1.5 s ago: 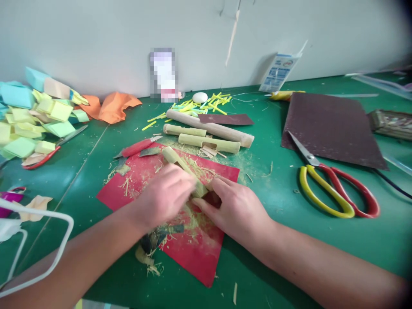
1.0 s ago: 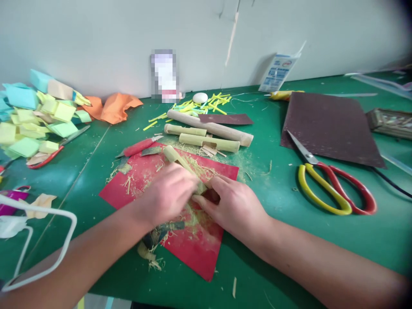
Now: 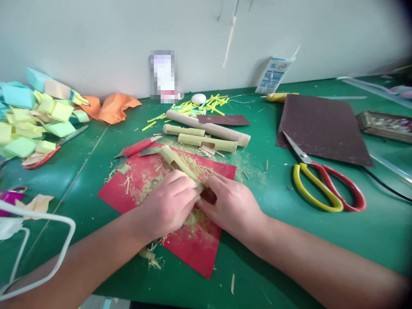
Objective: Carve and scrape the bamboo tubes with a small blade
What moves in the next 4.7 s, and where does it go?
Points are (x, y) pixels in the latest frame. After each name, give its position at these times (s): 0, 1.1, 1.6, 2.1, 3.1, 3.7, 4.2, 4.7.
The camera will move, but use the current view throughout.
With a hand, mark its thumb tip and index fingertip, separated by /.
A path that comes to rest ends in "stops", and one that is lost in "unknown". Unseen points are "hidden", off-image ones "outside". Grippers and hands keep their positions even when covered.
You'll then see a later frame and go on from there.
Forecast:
left hand: (192, 185)/(197, 186) (194, 185)/(200, 183) (180, 166)/(185, 165) (191, 181)/(198, 179) (189, 183)/(199, 180) (190, 180)/(198, 179) (191, 182)/(200, 181) (191, 178)/(197, 181)
right hand: (198, 193)/(210, 196) (196, 193)/(209, 193) (199, 193)/(207, 188) (199, 191)/(212, 194) (200, 191)/(214, 192) (200, 190)/(213, 190) stops

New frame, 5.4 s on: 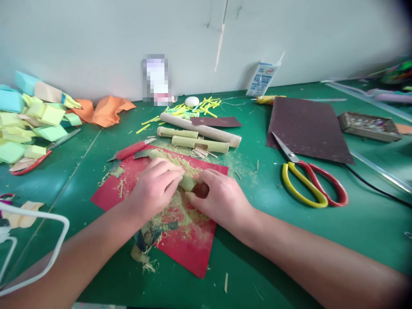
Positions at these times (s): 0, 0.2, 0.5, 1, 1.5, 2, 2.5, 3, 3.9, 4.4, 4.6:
green bamboo tube with a cut slot: (183, 179) (181, 173) (182, 178) (179, 178) (180, 170) (179, 179) (179, 178) (182, 177) (194, 164) (197, 164) (193, 173)
small dark scraping blade: hidden hidden hidden hidden hidden hidden (176, 178) (167, 179) (164, 172) (152, 170) (149, 168)
left hand: (184, 184)/(192, 183) (186, 185)/(193, 185) (181, 180)/(188, 180) (164, 163)/(168, 162) (185, 190)/(195, 182) (179, 186)/(189, 177) (182, 178)/(188, 163) (179, 179)/(181, 178) (173, 173)/(173, 174) (166, 169)/(167, 169) (163, 166)/(163, 163)
right hand: (194, 194)/(203, 192) (195, 193)/(202, 192) (194, 194)/(202, 191) (191, 195)/(199, 190) (195, 193)/(203, 194) (195, 190)/(189, 175) (196, 187)/(188, 173) (191, 186)/(191, 175) (219, 152)/(213, 148) (221, 133)/(208, 132) (195, 132)/(188, 140)

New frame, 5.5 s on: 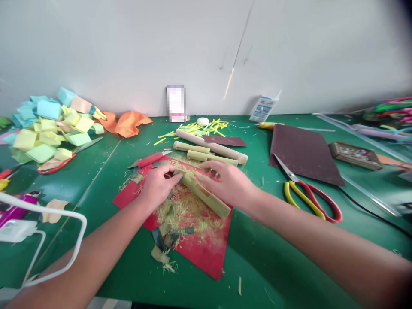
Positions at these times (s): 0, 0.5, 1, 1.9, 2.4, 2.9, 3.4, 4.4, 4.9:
green bamboo tube with a cut slot: (206, 194) (206, 192) (208, 190) (206, 187) (203, 186) (201, 184) stops
small dark scraping blade: (170, 174) (165, 167) (167, 171) (174, 178) (176, 181) (176, 179) (177, 180) (176, 175) (177, 175)
left hand: (182, 174)/(182, 174) (175, 166)/(176, 165) (179, 171)/(177, 173) (184, 183)/(183, 178) (187, 186)/(187, 177) (186, 183)/(183, 180) (187, 183)/(184, 182) (188, 176)/(183, 176) (190, 178)/(184, 179)
right hand: (199, 178)/(200, 172) (216, 200)/(215, 201) (228, 193)/(220, 186) (214, 194)/(211, 181) (198, 192)/(196, 180) (194, 187)/(195, 184) stops

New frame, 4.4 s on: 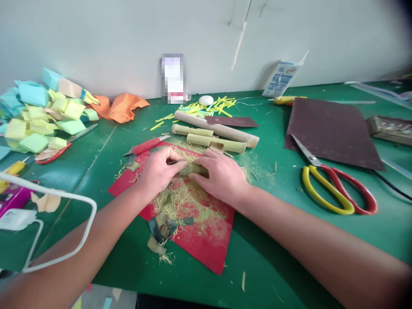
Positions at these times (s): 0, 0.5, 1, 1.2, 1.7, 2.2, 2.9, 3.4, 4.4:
small dark scraping blade: (173, 161) (174, 161) (174, 166) (176, 168) (167, 158) (169, 162) (172, 172) (172, 167) (172, 163)
left hand: (187, 162)/(181, 163) (189, 164)/(183, 165) (191, 169)/(183, 170) (190, 173)/(180, 174) (183, 157)/(179, 158) (182, 164)/(178, 165) (186, 174)/(182, 174) (185, 171)/(179, 171) (186, 164)/(182, 165)

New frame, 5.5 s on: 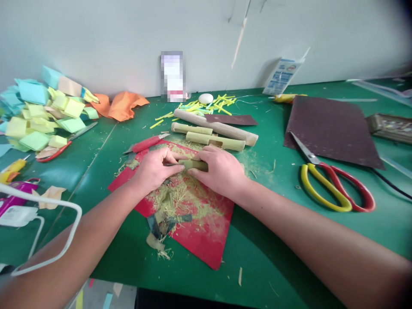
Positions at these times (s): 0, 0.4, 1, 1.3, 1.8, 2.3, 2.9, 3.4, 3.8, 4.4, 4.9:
left hand: (184, 166)/(175, 167) (185, 167)/(175, 168) (185, 171)/(175, 170) (186, 173)/(175, 171) (186, 170)/(176, 170) (185, 171)/(175, 170) (185, 172)/(172, 170) (185, 169)/(172, 168) (183, 166)/(173, 165) (180, 161)/(180, 157) (183, 163)/(177, 159)

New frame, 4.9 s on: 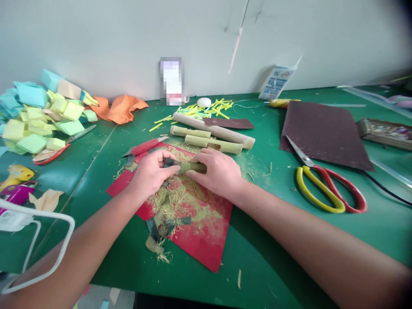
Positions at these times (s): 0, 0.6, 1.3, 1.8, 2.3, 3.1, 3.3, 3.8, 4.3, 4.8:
left hand: (183, 166)/(176, 162) (182, 166)/(174, 167) (182, 168)/(173, 169) stops

